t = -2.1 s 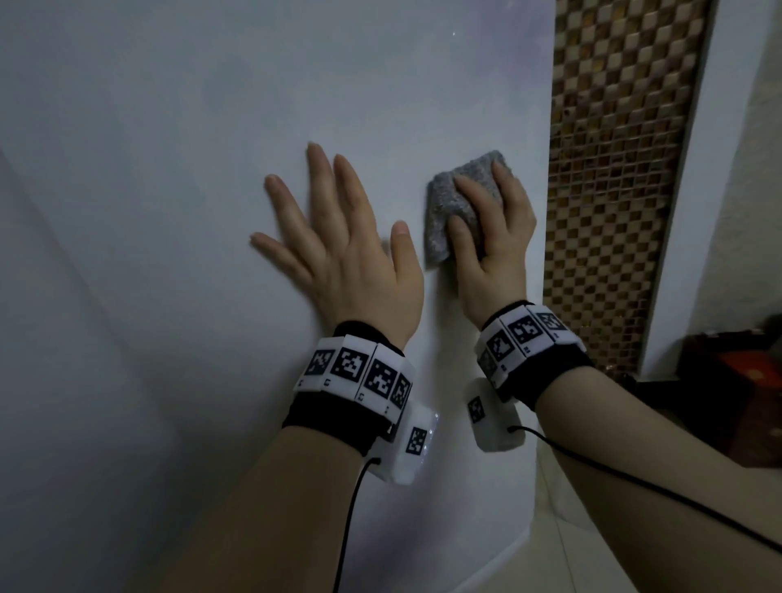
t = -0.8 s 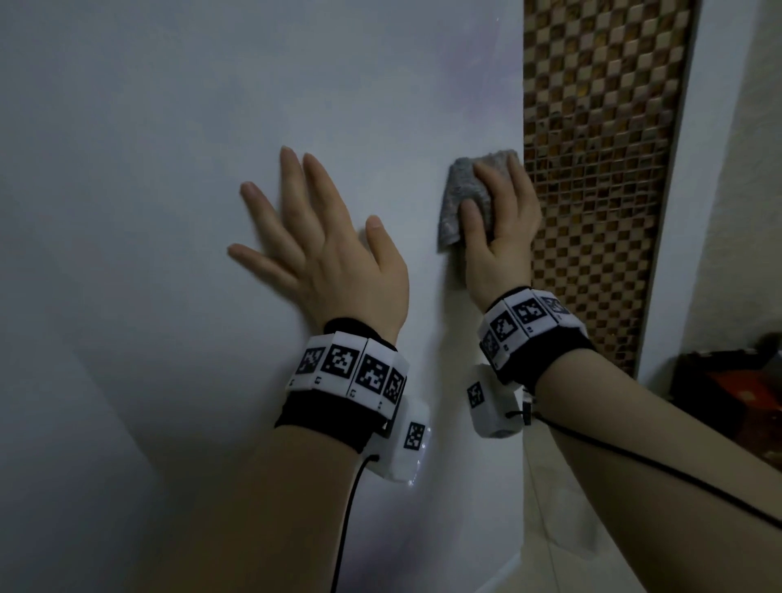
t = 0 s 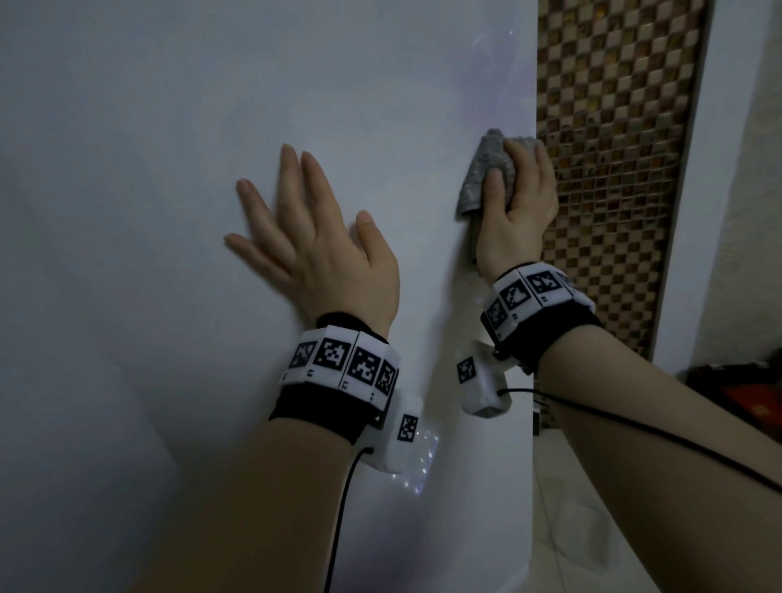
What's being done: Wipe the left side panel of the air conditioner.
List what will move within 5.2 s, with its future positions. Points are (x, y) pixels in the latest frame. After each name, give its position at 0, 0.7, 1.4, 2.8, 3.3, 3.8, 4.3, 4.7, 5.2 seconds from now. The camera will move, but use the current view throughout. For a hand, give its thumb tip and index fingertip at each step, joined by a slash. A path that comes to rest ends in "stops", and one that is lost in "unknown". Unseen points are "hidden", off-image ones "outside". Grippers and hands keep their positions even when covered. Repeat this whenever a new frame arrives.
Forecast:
gray cleaning cloth: (496, 175) (445, 173) (375, 184) (264, 208) (235, 219) (145, 262) (114, 201) (98, 197) (228, 160)
left hand: (361, 219)/(302, 161) (304, 226)/(242, 166) (263, 240)/(191, 180) (108, 268)/(32, 231) (83, 286)/(53, 235) (57, 290)/(45, 242) (46, 273)/(37, 228) (35, 257)/(50, 216) (65, 236)/(18, 179)
right hand: (490, 174)/(503, 145) (424, 183)/(434, 147) (360, 198)/(365, 155) (253, 232)/(251, 194) (205, 247)/(202, 208) (137, 288)/(122, 258) (99, 240)/(79, 208) (87, 222)/(71, 189) (209, 181)/(208, 134)

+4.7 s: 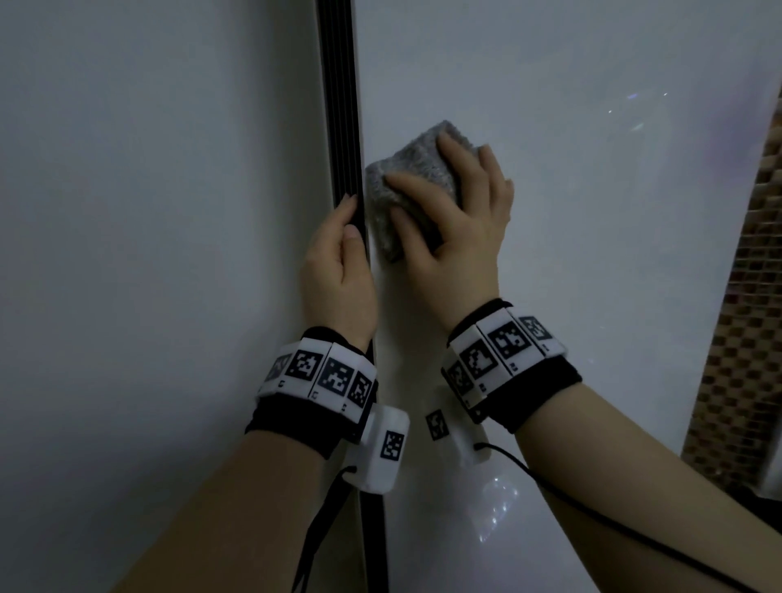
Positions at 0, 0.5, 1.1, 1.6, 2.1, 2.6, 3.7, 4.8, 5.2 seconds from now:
gray cleaning cloth: (422, 186) (522, 169) (583, 170) (599, 174) (661, 164) (664, 166) (741, 176) (739, 107) (718, 103)
left hand: (345, 227)/(350, 197) (380, 214)/(354, 164) (463, 202)/(427, 142) (523, 198)/(488, 137) (564, 190)/(527, 128) (592, 174)/(560, 112) (612, 166)/(584, 98) (604, 167)/(583, 99) (601, 161)/(589, 95)
right hand: (406, 204)/(403, 177) (501, 184)/(510, 147) (572, 183)/(581, 147) (598, 188)/(604, 154) (654, 177)/(663, 147) (671, 175)/(673, 154) (737, 178)/(747, 163) (716, 117)/(724, 94) (707, 110)/(717, 84)

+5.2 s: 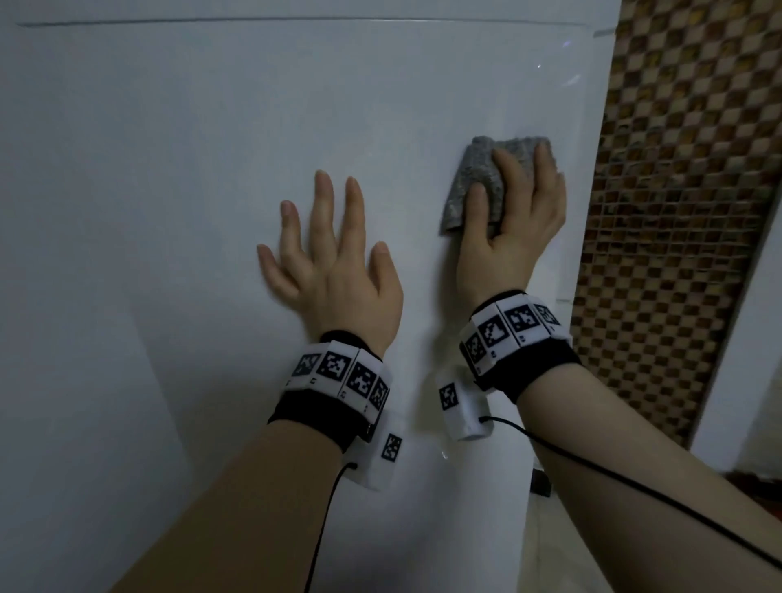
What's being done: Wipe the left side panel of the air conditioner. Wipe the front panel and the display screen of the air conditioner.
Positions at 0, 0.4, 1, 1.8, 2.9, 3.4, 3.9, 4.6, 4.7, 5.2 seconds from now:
gray cleaning cloth: (494, 182) (449, 183) (444, 175) (369, 185) (312, 185) (259, 189) (252, 181) (155, 201) (155, 188) (137, 169)
left hand: (373, 245)/(347, 183) (334, 222)/(295, 163) (327, 229)/(298, 165) (268, 228)/(237, 167) (146, 203)/(71, 174) (114, 217)/(89, 172) (120, 230)/(111, 190) (104, 233)/(111, 200) (105, 228)/(109, 191) (110, 205)/(115, 168)
right hand: (479, 191)/(495, 160) (437, 196)/(449, 160) (413, 189)/(427, 154) (351, 203)/(359, 163) (289, 196)/(298, 159) (247, 206)/(253, 167) (232, 194)/(245, 155) (143, 219)/(138, 184) (136, 211)/(132, 176) (126, 194)/(114, 159)

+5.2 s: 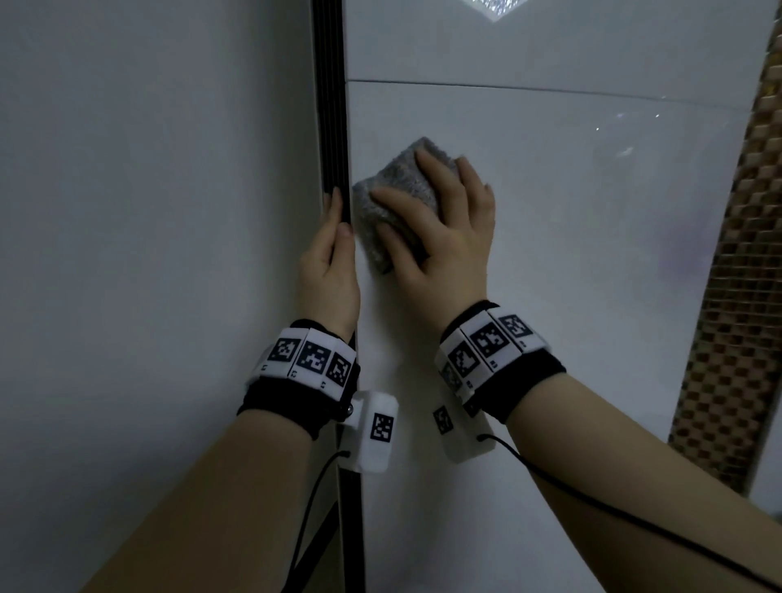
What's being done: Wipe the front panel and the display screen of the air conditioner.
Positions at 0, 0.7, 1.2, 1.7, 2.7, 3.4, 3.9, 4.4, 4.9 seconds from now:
gray cleaning cloth: (406, 199) (421, 170) (460, 140) (480, 170) (581, 179) (645, 186) (635, 189) (678, 195) (696, 202)
left hand: (341, 229)/(338, 197) (348, 200)/(337, 166) (348, 202)/(336, 166) (351, 199)/(332, 156) (469, 193)/(411, 125) (518, 201)/(480, 128) (537, 200)/(499, 127) (583, 195)/(561, 119) (589, 196)/(567, 119)
right hand: (389, 220)/(386, 189) (401, 189)/(398, 158) (430, 160)/(432, 126) (460, 189)/(462, 157) (563, 186)/(575, 153) (622, 191)/(635, 162) (619, 200)/(625, 170) (676, 200)/(688, 173) (685, 204)/(699, 179)

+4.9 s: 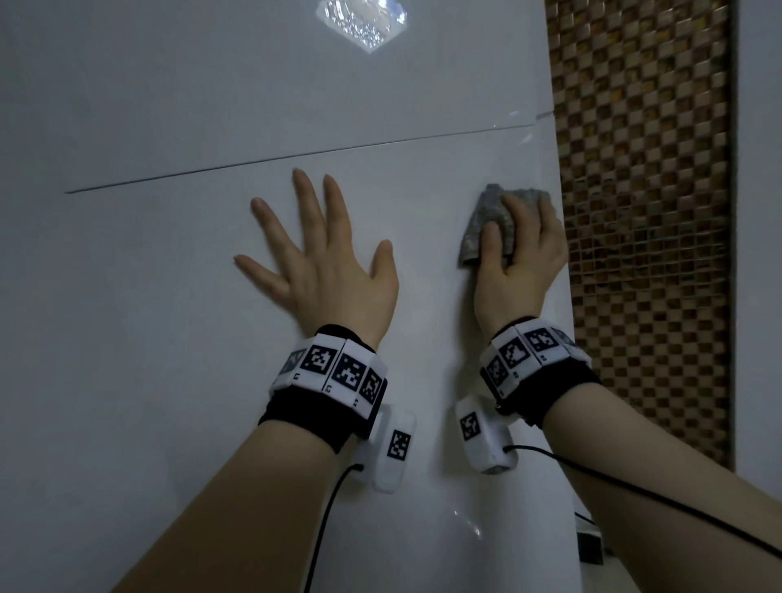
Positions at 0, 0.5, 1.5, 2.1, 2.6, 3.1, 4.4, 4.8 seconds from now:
gray cleaning cloth: (501, 224) (474, 200) (455, 181) (422, 187) (357, 194) (281, 231) (152, 234) (78, 211)
left hand: (381, 242)/(321, 176) (380, 244)/(322, 177) (375, 245)/(319, 177) (291, 246)/(244, 183) (253, 253)/(195, 190) (155, 251)/(68, 234) (114, 279)/(100, 238) (96, 275)/(110, 235)
right hand: (488, 229)/(501, 200) (465, 207)/(471, 174) (436, 199)/(442, 163) (402, 198)/(412, 163) (333, 210)/(339, 173) (267, 247)/(261, 210) (134, 259)/(127, 223) (67, 238)/(51, 199)

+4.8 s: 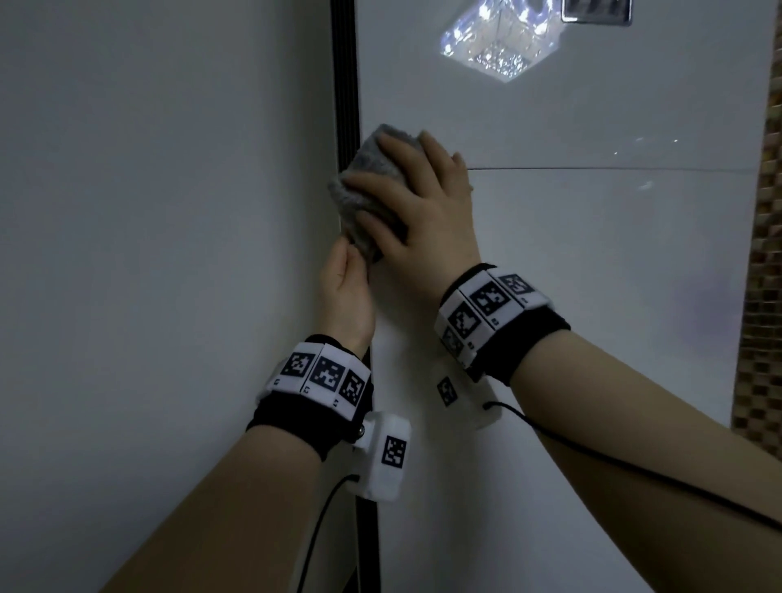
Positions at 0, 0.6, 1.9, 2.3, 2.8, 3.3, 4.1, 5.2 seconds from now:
gray cleaning cloth: (380, 187) (428, 158) (593, 162) (616, 165) (623, 174) (698, 169) (724, 163) (712, 103)
left hand: (355, 245)/(365, 212) (365, 227)/(357, 189) (470, 196)/(439, 135) (489, 196)/(458, 131) (534, 199)/(511, 127) (586, 192)/(577, 121) (593, 185)/(579, 110) (605, 137)/(564, 63)
right hand: (367, 209)/(359, 173) (403, 179)/(401, 147) (563, 170)/(577, 134) (587, 175)/(599, 141) (606, 186)/(612, 151) (675, 171)/(688, 142) (697, 169)/(715, 140) (699, 102)/(714, 73)

